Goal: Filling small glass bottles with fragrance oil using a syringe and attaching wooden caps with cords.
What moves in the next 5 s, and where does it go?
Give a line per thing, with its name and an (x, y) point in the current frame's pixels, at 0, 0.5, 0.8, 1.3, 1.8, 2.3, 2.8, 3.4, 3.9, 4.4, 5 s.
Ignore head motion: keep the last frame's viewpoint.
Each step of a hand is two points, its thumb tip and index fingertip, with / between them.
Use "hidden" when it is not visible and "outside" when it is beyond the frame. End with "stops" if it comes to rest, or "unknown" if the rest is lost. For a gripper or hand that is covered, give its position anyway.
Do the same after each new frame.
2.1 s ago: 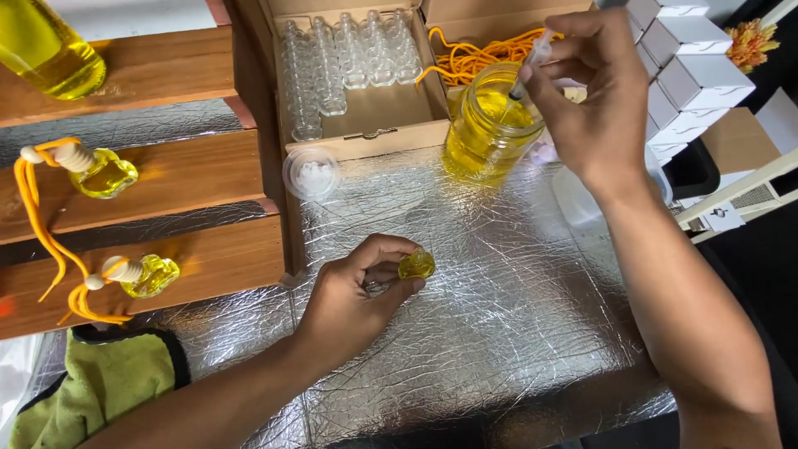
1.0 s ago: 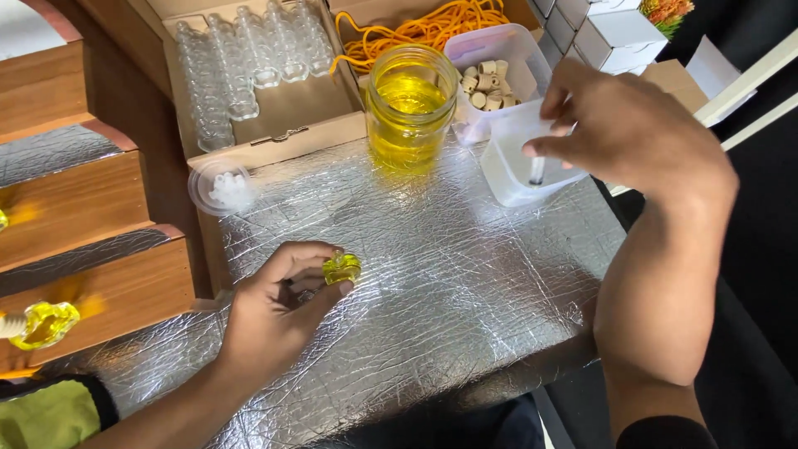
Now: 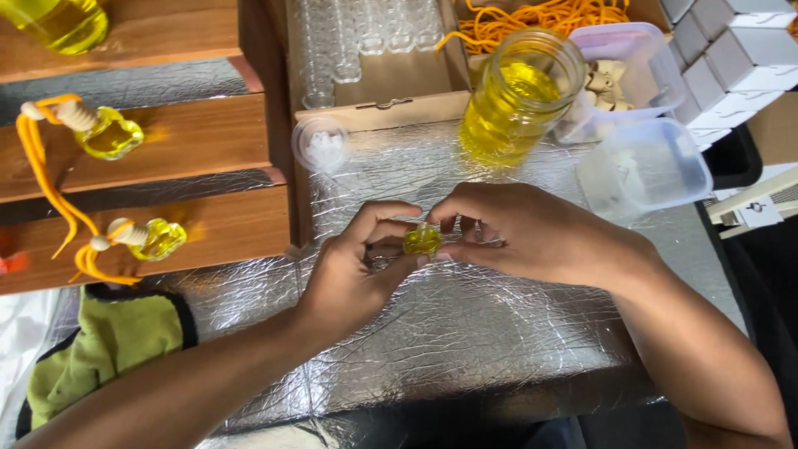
tiny translucent plastic stopper: hidden hidden hidden hidden hidden hidden hidden (439, 215) (421, 222) hidden hidden
left hand: (426, 264)/(415, 215) (418, 246)/(408, 224) (411, 247)/(410, 227) (411, 250)/(411, 236) (410, 251)/(405, 236) (411, 250)/(406, 238) (412, 248)/(407, 235) (417, 248)/(411, 232) (417, 248)/(413, 229) (416, 247)/(415, 229) (418, 243)/(413, 222)
right hand: (446, 257)/(431, 232) (452, 253)/(438, 227) (454, 252)/(437, 226) (463, 262)/(444, 225) (334, 140)/(348, 144) (358, 134)/(355, 151) (307, 142)/(323, 118) (442, 214)/(436, 198) (443, 241)/(427, 217) (444, 232)/(427, 219) (437, 271)/(424, 205)

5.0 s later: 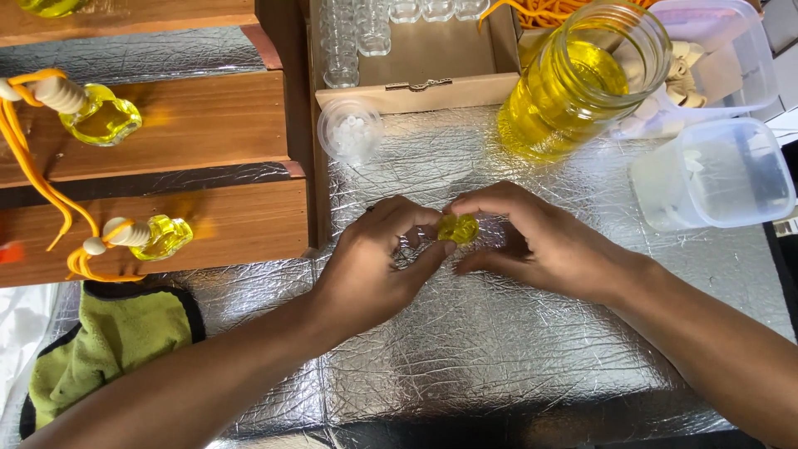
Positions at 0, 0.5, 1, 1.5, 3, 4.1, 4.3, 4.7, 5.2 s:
small glass bottle of yellow oil: (458, 228) (470, 239) (478, 245) (466, 253) (476, 209) (472, 216) (463, 218) (446, 223) (460, 214)
tiny translucent plastic stopper: hidden hidden (482, 223) (470, 229) (446, 205) (462, 194) (458, 193) (450, 204) (466, 188)
left hand: (449, 249)/(445, 225) (457, 259)/(457, 249) (467, 272)/(467, 251) (453, 261)/(438, 253) (438, 232)/(447, 224) (449, 243)/(448, 229) (461, 254)/(451, 218) (455, 254)/(457, 218) (436, 221)/(436, 216)
right hand: (468, 280)/(459, 207) (470, 273)/(462, 209) (467, 278)/(482, 208) (455, 287)/(471, 223) (478, 241)/(472, 186) (463, 250)/(482, 200) (465, 248)/(474, 206) (454, 260)/(450, 221) (464, 247)/(472, 203)

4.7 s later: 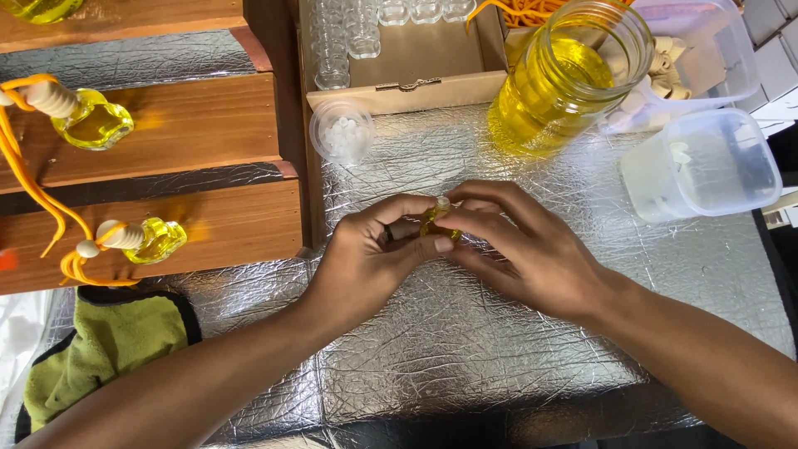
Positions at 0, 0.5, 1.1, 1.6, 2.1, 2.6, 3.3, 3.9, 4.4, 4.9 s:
small glass bottle of yellow oil: (440, 222) (454, 212) (450, 222) (455, 220) (450, 212) stops
tiny translucent plastic stopper: (443, 202) (458, 185) hidden hidden (453, 206) stops
left hand: (449, 252)/(450, 215) (429, 219)/(429, 214) (430, 219)/(420, 216) (439, 232)/(431, 222) (434, 225)/(423, 221) (422, 215)/(430, 204) (445, 247)/(443, 198) (445, 240)/(442, 198) (449, 242)/(445, 199) (455, 244)/(440, 199)
right hand: (449, 258)/(443, 218) (458, 244)/(464, 200) (454, 258)/(450, 192) (458, 250)/(450, 200) (458, 239)/(449, 189) (461, 235)/(462, 182) outside (665, 66)/(652, 69) (719, 21)/outside outside

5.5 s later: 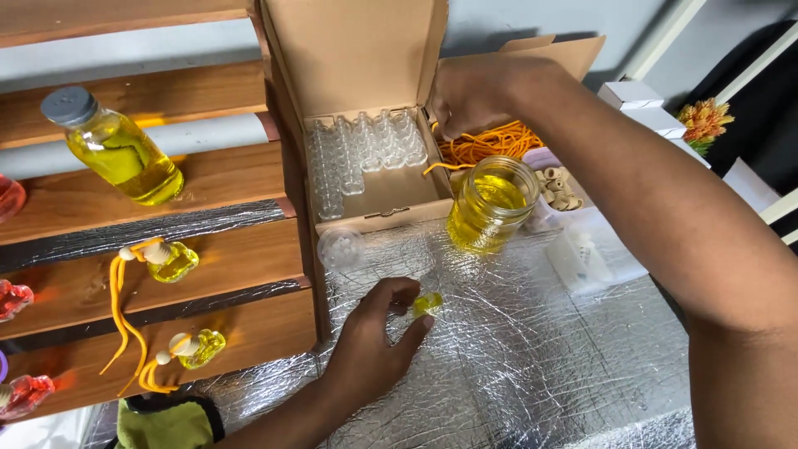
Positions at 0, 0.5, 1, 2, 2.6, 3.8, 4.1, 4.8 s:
ribbed wooden cap: hidden hidden hidden (466, 309) (444, 337) (400, 309) (405, 306) (407, 313)
orange cord: hidden (468, 130) (431, 157) (383, 382) (376, 378) (381, 360) (392, 377) (397, 370)
left hand: (429, 319)/(415, 290) (430, 321)/(416, 290) (412, 313)/(417, 297) (438, 347)/(439, 330) (443, 358)/(414, 318) (390, 309)/(404, 314) (396, 310)/(405, 282) (397, 313)/(415, 305)
right hand: (451, 136)/(463, 136) (451, 116)/(454, 118) (501, 98)/(494, 99) (470, 327)/(448, 315) (434, 344)/(427, 309) (443, 356)/(423, 352) (435, 342)/(438, 331) (447, 332)/(446, 307)

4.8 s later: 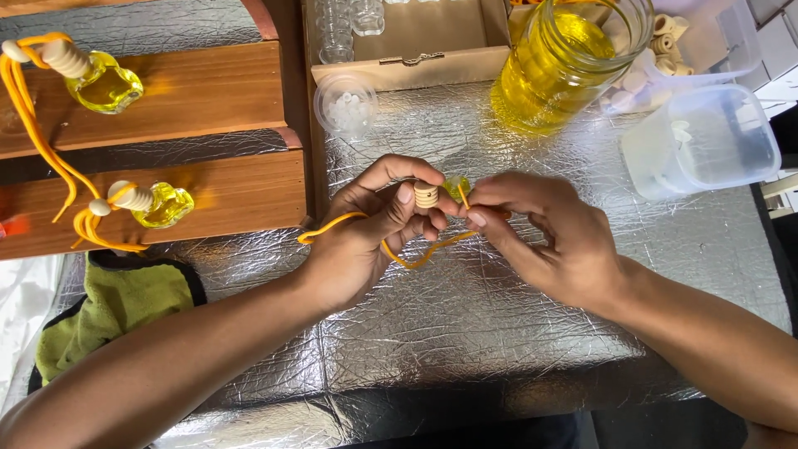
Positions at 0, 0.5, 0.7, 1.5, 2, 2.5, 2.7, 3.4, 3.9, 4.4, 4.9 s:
ribbed wooden cap: (426, 195) (432, 195) (436, 197) (457, 219) (456, 218) (455, 220) (458, 227) (450, 205) (452, 207) stops
orange cord: (405, 263) (404, 262) (405, 261) (377, 258) (376, 257) (380, 260) (388, 259) (376, 252) (442, 243) (431, 248) (432, 249)
left hand: (414, 192)/(439, 186) (422, 198)/(447, 187) (426, 201)/(450, 187) (460, 243)/(452, 202) (458, 243)/(451, 201) (457, 244)/(449, 205) (461, 250)/(455, 216) (449, 229)/(445, 192) (450, 230)/(451, 193) (434, 218)/(432, 203) (437, 226)/(433, 216)
right hand: (477, 226)/(481, 192) (472, 226)/(469, 207) (470, 225)/(464, 207) (472, 221)/(470, 203) (473, 220)/(470, 210) (475, 222)/(475, 211) (474, 223)/(467, 211) (478, 207)/(474, 187) (468, 227)/(465, 185) (470, 222)/(471, 189) (466, 227)/(467, 199)

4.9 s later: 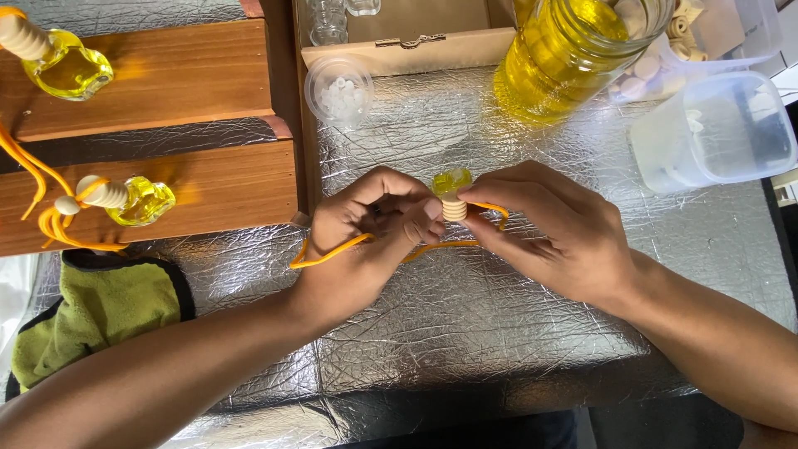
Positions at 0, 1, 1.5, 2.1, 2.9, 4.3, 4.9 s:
ribbed wooden cap: (454, 207) (533, 141) (512, 174) (464, 219) (463, 232) (585, 100) (528, 129)
orange cord: (430, 247) (504, 219) (479, 249) (464, 271) (451, 290) (523, 203) (472, 236)
left hand: (436, 223)/(432, 212) (477, 360)/(493, 329) (410, 239)/(449, 252) (441, 222)/(446, 222) (451, 241)/(447, 227) (483, 295)/(497, 294) (452, 254)/(455, 262)
right hand: (466, 223)/(468, 194) (529, 156)/(560, 129) (519, 181)/(533, 163) (470, 240)/(470, 200) (468, 249)/(467, 203) (563, 116)/(603, 80) (515, 151)/(541, 117)

